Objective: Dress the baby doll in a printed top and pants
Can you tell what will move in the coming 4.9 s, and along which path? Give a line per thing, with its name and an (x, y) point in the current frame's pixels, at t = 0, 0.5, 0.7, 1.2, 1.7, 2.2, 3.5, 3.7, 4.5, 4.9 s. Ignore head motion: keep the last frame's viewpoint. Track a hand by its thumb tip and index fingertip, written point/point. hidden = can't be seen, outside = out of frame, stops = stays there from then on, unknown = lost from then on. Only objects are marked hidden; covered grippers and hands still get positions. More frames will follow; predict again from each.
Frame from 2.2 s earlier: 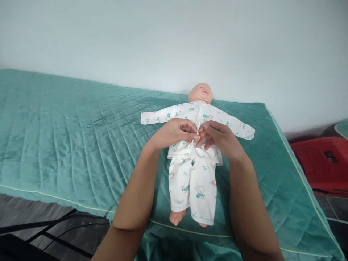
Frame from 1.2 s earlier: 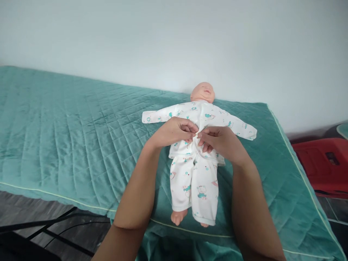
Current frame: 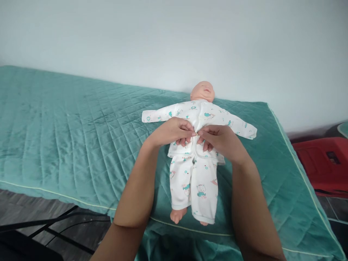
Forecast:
white printed baby pants: (194, 185) (194, 185) (194, 185) (194, 185) (194, 185) (194, 185) (195, 176) (196, 179) (197, 177) (200, 185)
left hand: (200, 135)/(194, 138) (197, 129)/(193, 134) (186, 131)/(185, 134) (172, 157)/(175, 151) (170, 161)/(173, 161) (201, 155)/(205, 147) (175, 205)/(177, 201) (176, 213)/(177, 210) (195, 214)/(195, 210) (194, 222)/(194, 219)
right hand: (197, 132)/(200, 142) (201, 129)/(207, 141) (192, 140)/(199, 146) (194, 155)/(189, 153) (205, 163)/(199, 160) (222, 162)/(219, 158) (188, 208)/(189, 198) (190, 209)/(189, 202) (208, 222)/(211, 218) (220, 229)/(220, 235)

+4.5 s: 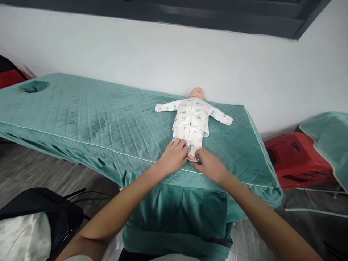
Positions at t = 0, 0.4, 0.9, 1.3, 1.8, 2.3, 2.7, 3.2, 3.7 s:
white printed baby top: (193, 115) (193, 115) (193, 115) (193, 115) (191, 113) (191, 110) stops
left hand: (186, 155)/(186, 153) (185, 154)/(185, 154) (169, 129)/(170, 124) (160, 111)/(160, 103) (155, 109)/(156, 106) (153, 111)/(155, 107) (155, 116)/(158, 109) (171, 131)/(173, 121) (173, 127)/(177, 127)
right hand: (194, 161)/(196, 159) (200, 160)/(199, 162) (204, 145)/(203, 143) (206, 125)/(206, 126) (223, 121)/(224, 114) (229, 123)/(229, 118) (225, 127)/(230, 121) (205, 138)/(206, 127) (213, 132)/(215, 125)

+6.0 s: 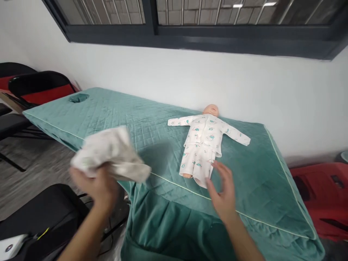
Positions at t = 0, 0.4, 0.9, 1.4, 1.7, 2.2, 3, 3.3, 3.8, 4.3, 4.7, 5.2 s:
white printed baby top: (206, 132) (206, 132) (206, 132) (206, 132) (206, 132) (204, 124) stops
bundled cream garment: (109, 154) (239, 150) (217, 145) (251, 152) (258, 164) (262, 167) stops
left hand: (108, 161)/(93, 156) (226, 147)/(225, 135) (208, 145)/(204, 132) (191, 142)/(192, 135) (189, 129)/(190, 125) (206, 114)/(209, 114) (205, 116)/(211, 114) (205, 115)/(209, 114) (205, 116)/(210, 115) (206, 119)/(208, 122) (205, 120)/(207, 122) (206, 123)/(206, 123)
right hand: (207, 177)/(213, 163) (231, 149)/(234, 138) (213, 147)/(221, 134) (245, 154)/(260, 139) (252, 164)/(268, 155) (210, 117)/(211, 113) (207, 119)/(206, 117) (208, 119)/(207, 113) (209, 119)/(209, 116) (210, 124)/(209, 123) (209, 128)/(206, 123) (207, 128)/(207, 123)

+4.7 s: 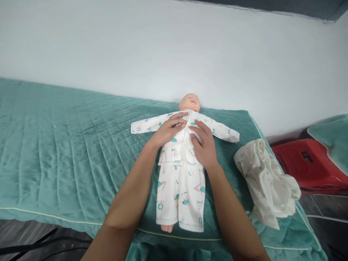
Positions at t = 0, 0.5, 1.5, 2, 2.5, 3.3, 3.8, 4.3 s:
white printed baby top: (185, 139) (185, 138) (186, 137) (186, 137) (186, 137) (204, 128) (160, 134) (163, 145)
left hand: (186, 125)/(189, 125) (188, 128)/(187, 127) (184, 144)/(187, 144) (185, 144)/(186, 143) (187, 144)/(192, 141) (175, 126)/(172, 124) (152, 122)/(152, 121) (169, 122)/(173, 117)
right hand: (193, 135)/(188, 129) (190, 136)/(189, 128) (187, 144)/(191, 129) (186, 142)/(190, 129) (190, 135)/(192, 131) (206, 133)/(209, 129) (209, 132)/(209, 123) (208, 127)/(203, 120)

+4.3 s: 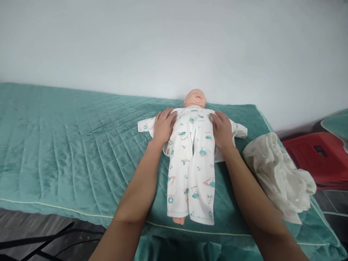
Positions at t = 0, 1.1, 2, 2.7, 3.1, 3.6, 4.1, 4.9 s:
baby doll: (195, 100) (193, 96) (200, 99) (210, 96) (205, 100) (201, 101) (197, 102) (194, 100)
white printed baby top: (170, 141) (163, 137) (163, 140) (169, 140) (169, 139) (167, 143) (171, 139) (231, 138)
left hand: (175, 119)/(179, 113) (164, 116)/(167, 111) (158, 117)/(164, 110) (157, 125)/(161, 123) (151, 125)/(151, 114) (167, 125)/(167, 111) (162, 124)/(162, 113) (218, 122)/(215, 121)
right hand: (215, 122)/(210, 115) (188, 113)/(185, 107) (174, 118)/(169, 115) (183, 111)/(179, 108) (175, 115)/(171, 111) (175, 114)/(170, 111) (218, 120)/(215, 114) (224, 118)/(222, 117)

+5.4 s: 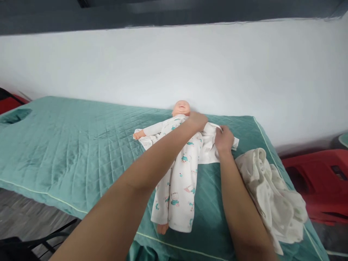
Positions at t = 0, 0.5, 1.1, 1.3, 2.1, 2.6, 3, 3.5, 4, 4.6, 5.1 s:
baby doll: (181, 109) (181, 110) (172, 106) (173, 108) stops
white printed baby pants: (178, 181) (178, 181) (178, 181) (178, 181) (178, 181) (178, 181) (169, 166) (168, 170) (169, 176) (167, 181) (168, 185)
left hand: (198, 130)/(201, 129) (205, 131)/(208, 128) (196, 122)/(202, 118) (197, 125)/(202, 121) (154, 124)/(156, 130) (161, 129)/(164, 129) (172, 125)/(171, 116) (173, 129)/(173, 125) (172, 135)/(170, 137) (171, 137)/(169, 141) (161, 144)/(160, 152)
right hand: (218, 129)/(218, 128) (219, 128)/(217, 129) (222, 128)/(222, 127) (223, 128)/(225, 126) (196, 127)/(198, 133) (195, 128)/(198, 136) (185, 128)/(188, 120) (177, 134)/(184, 121) (177, 137)/(182, 133) (173, 142)/(179, 142) (175, 143)/(183, 144)

